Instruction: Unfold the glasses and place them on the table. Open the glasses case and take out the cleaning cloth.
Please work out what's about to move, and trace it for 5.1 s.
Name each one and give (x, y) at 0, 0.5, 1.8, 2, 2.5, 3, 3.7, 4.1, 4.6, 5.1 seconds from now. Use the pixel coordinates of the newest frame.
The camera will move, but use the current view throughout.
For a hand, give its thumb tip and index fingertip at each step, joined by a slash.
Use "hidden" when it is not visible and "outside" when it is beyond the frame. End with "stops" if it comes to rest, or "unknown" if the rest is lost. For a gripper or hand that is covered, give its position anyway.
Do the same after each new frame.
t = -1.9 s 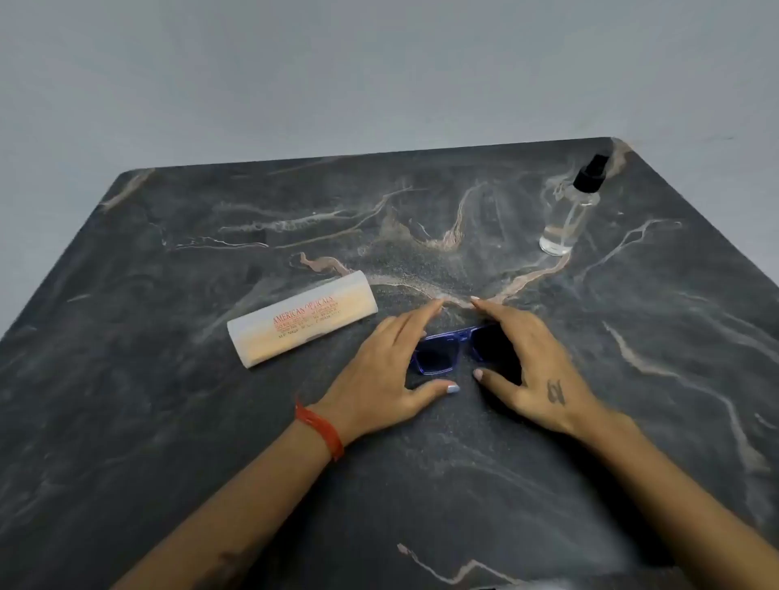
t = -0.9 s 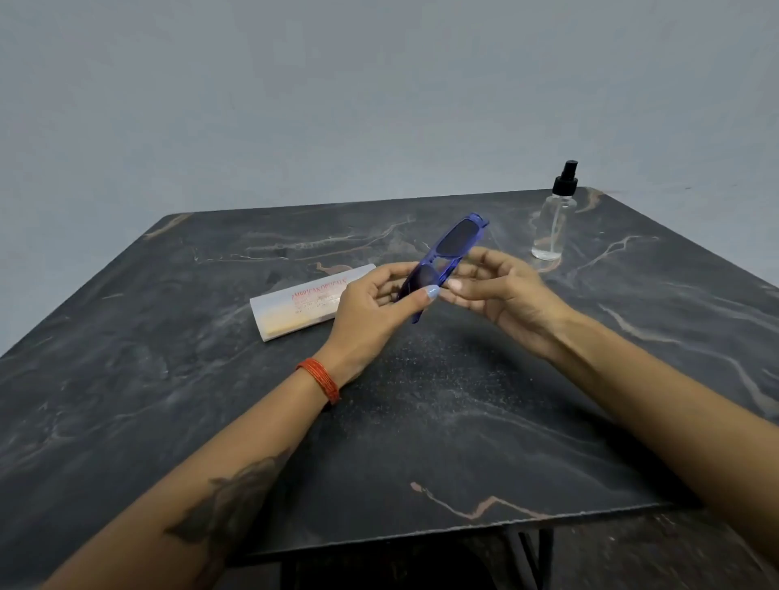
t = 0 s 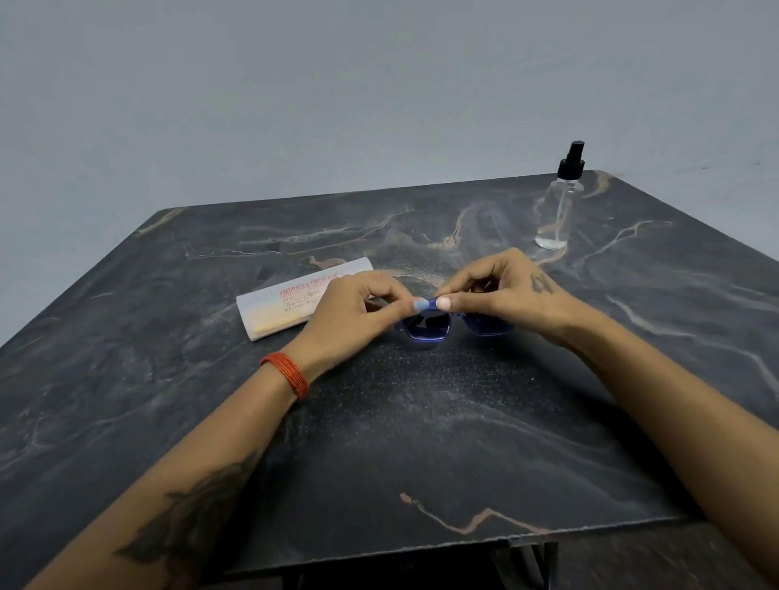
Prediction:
blue-framed sunglasses: (453, 319) (455, 308) (470, 328) stops
translucent white glasses case: (299, 298) (299, 298) (299, 298) (299, 298) (299, 298) (299, 298) (291, 300) (278, 304) (292, 313) (283, 316)
left hand: (421, 303)/(419, 311) (407, 284)/(412, 296) (417, 335)/(421, 307) (415, 340)/(423, 308) (369, 364)/(366, 307) (298, 302)/(279, 228) (293, 328)/(287, 280) (278, 326)/(274, 284) (288, 304)/(286, 281) (254, 274)/(265, 287)
right hand: (434, 301)/(430, 297) (487, 303)/(457, 294) (532, 314)/(523, 288) (526, 323)/(512, 298) (517, 355)/(524, 326) (275, 288)/(281, 230) (299, 305)/(294, 261) (295, 304)/(279, 267) (311, 288)/(302, 281) (293, 314)/(300, 297)

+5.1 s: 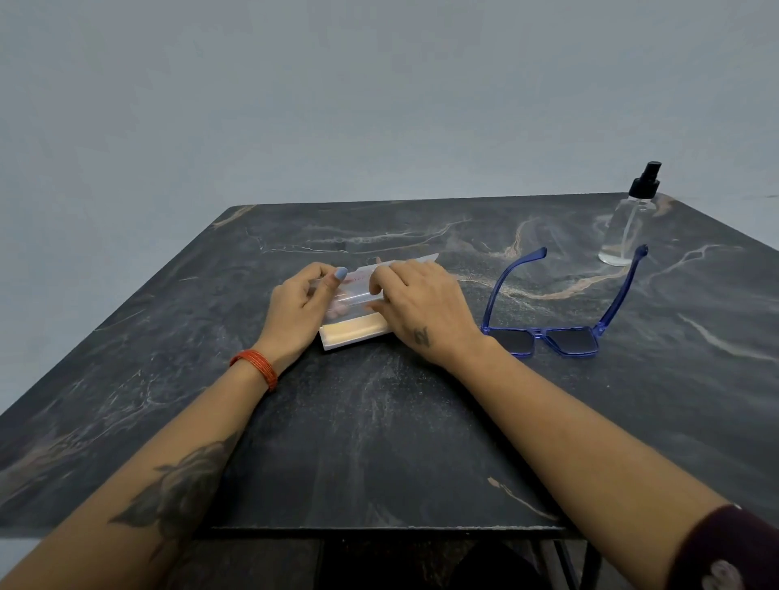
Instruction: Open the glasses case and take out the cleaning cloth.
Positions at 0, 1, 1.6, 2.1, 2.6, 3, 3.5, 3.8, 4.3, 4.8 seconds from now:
yellow cleaning cloth: (358, 328) (358, 328) (373, 330) (366, 321) (389, 326) (391, 323) (432, 357) (463, 348) (487, 402) (477, 390)
left hand: (341, 267)/(347, 281) (342, 276)/(343, 290) (345, 276)/(342, 287) (345, 277)/(342, 286) (349, 291)/(355, 283) (387, 296)/(376, 284) (398, 327)/(399, 330) (409, 326)/(421, 316) (447, 410)/(447, 391) (424, 386)/(430, 370)
right hand: (372, 307)/(382, 291) (383, 301)/(372, 297) (383, 299)/(370, 305) (387, 297)/(377, 297) (411, 285)/(398, 283) (406, 278)/(395, 275) (447, 352)/(436, 341) (505, 335)/(494, 328) (525, 413)/(511, 400) (513, 376)/(514, 371)

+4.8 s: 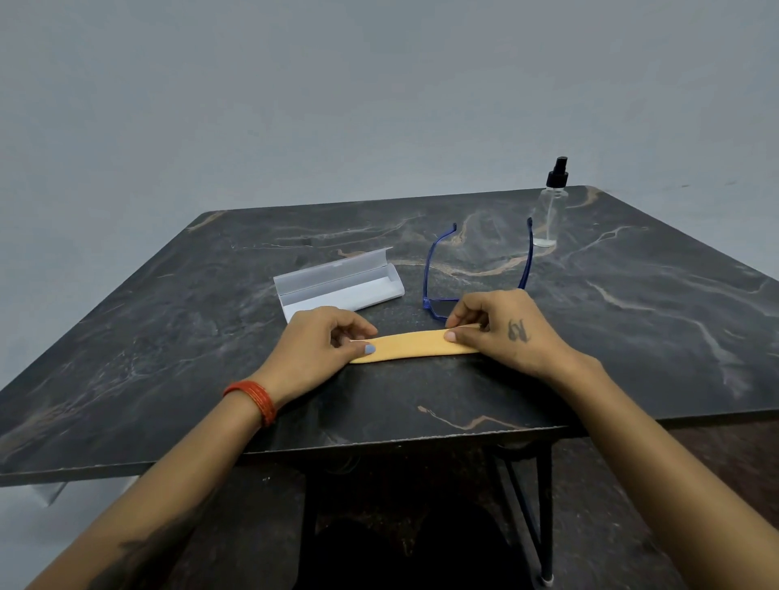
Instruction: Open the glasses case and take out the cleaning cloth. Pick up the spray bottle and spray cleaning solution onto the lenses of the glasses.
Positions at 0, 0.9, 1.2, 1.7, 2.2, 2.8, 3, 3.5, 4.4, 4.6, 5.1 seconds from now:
blue-framed sunglasses: (443, 307) (443, 307) (443, 307) (443, 307) (443, 307) (443, 307) (443, 307) (443, 307) (463, 300) (455, 285) (451, 278)
clear spray bottle with black nozzle: (550, 208) (550, 208) (550, 208) (550, 208) (555, 200) (614, 254) (602, 266) (535, 290) (536, 304) (539, 294) (508, 278)
left hand: (372, 346)/(377, 333) (542, 335)/(543, 302) (624, 286)/(604, 242) (572, 203)/(538, 188) (560, 202)/(538, 199) (606, 252)/(593, 235) (593, 267)/(580, 244) (432, 270)/(412, 239) (426, 297)/(425, 285) (414, 287)/(416, 271) (408, 280)/(409, 261)
right hand: (446, 333)/(446, 329) (554, 319)/(546, 296) (615, 268)/(610, 242) (561, 194)/(587, 165) (549, 213)/(554, 199) (594, 266)/(615, 239) (579, 275)/(609, 252) (530, 294)/(525, 276) (529, 279)/(508, 276) (514, 267)/(502, 262) (511, 240)/(475, 263)

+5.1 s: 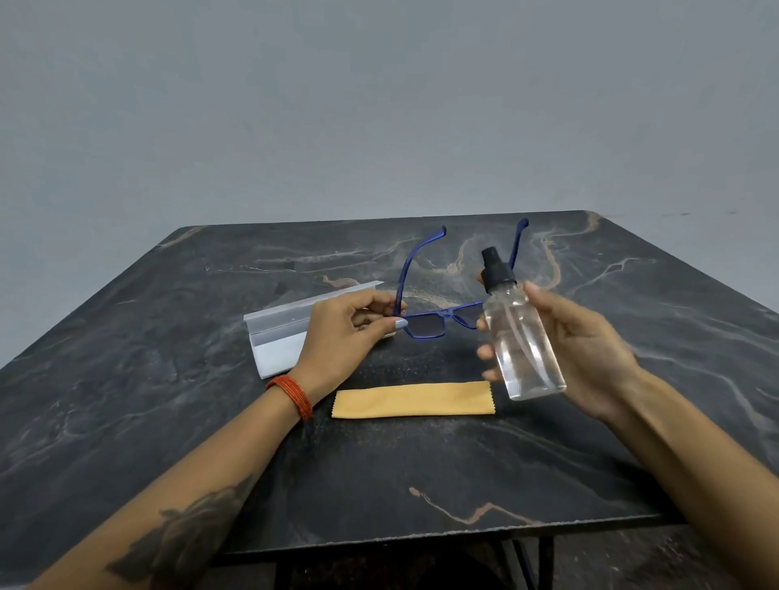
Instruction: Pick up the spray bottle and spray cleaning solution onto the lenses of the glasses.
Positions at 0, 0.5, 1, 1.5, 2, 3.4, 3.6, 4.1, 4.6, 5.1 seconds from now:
blue-framed sunglasses: (448, 315) (448, 315) (446, 315) (449, 316) (451, 310) (463, 307) (466, 305) (461, 301) (456, 301) (446, 303)
clear spray bottle with black nozzle: (517, 328) (539, 337) (522, 330) (512, 336) (487, 334) (494, 344) (496, 341) (542, 335) (540, 332) (577, 252)
right hand: (522, 287)/(478, 309) (504, 320)/(499, 306) (509, 305)/(505, 261) (482, 339)/(492, 243) (475, 340)/(449, 261) (485, 347)/(463, 277) (489, 346)/(470, 269) (535, 341)/(533, 261) (517, 337)/(527, 252) (550, 245)/(598, 187)

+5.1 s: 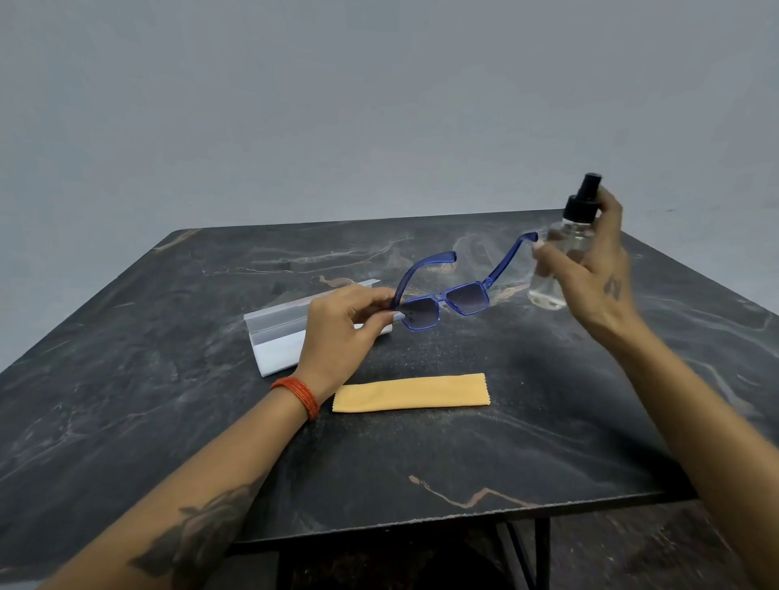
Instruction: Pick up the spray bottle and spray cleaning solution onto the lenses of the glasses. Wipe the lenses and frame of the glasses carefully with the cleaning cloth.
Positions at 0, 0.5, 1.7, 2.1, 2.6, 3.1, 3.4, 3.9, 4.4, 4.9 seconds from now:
blue-framed sunglasses: (441, 299) (441, 304) (438, 309) (436, 304) (443, 304) (430, 315) (433, 317) (426, 316) (435, 299) (434, 302)
yellow cleaning cloth: (411, 392) (411, 392) (405, 397) (444, 374) (443, 350) (466, 317) (453, 307) (446, 310) (412, 314) (414, 322)
clear spray bottle with black nozzle: (565, 247) (540, 264) stops
left hand: (396, 309)/(399, 291) (395, 312)/(400, 291) (388, 314)/(396, 294) (392, 315)/(395, 293) (394, 314)/(399, 291) (395, 317)/(396, 292) (394, 317)/(395, 294) (396, 318)/(397, 294) (393, 322)/(397, 294) (396, 335)/(399, 311)
right hand: (540, 241)/(583, 185) (511, 258)/(544, 227) (396, 403)/(383, 378) (422, 375)/(429, 358) (427, 344)/(461, 331) (447, 292)/(463, 279) (455, 316)/(444, 275) (446, 300)/(442, 296) (425, 322)/(410, 310) (427, 333)/(415, 326)

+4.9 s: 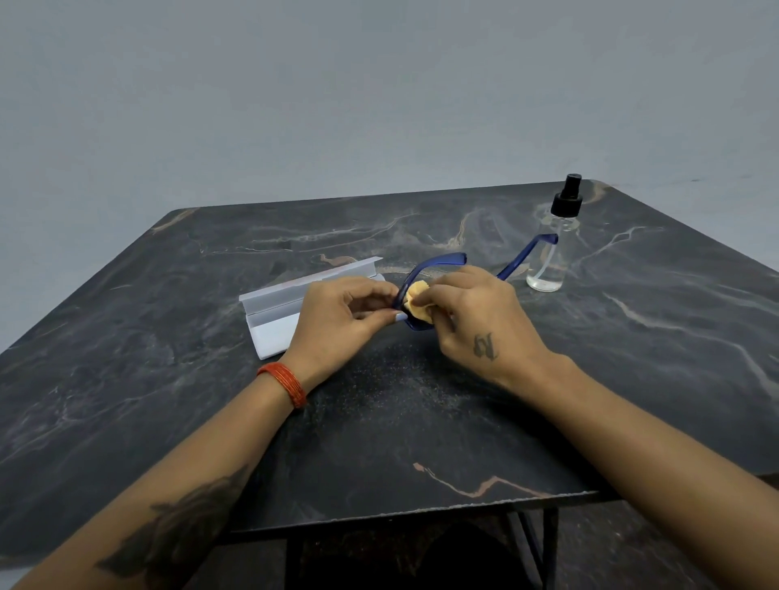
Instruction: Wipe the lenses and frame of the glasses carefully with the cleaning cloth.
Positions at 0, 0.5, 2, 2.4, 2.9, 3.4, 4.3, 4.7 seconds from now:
yellow cleaning cloth: (419, 302) (410, 305) (414, 311) (415, 295) (418, 311) (409, 307) (412, 320) (409, 296)
left hand: (400, 315)/(402, 290) (397, 322)/(395, 296) (394, 319)/(385, 297) (391, 316)/(388, 306) (389, 310)/(390, 304) (394, 311)/(395, 303) (385, 306)/(385, 302) (388, 305)/(385, 299)
right hand: (432, 313)/(420, 305) (422, 326)/(412, 313) (429, 325)/(422, 316) (435, 309)/(426, 295) (450, 326)/(425, 316) (432, 317)/(408, 291) (436, 320)/(417, 321) (434, 299)/(417, 293)

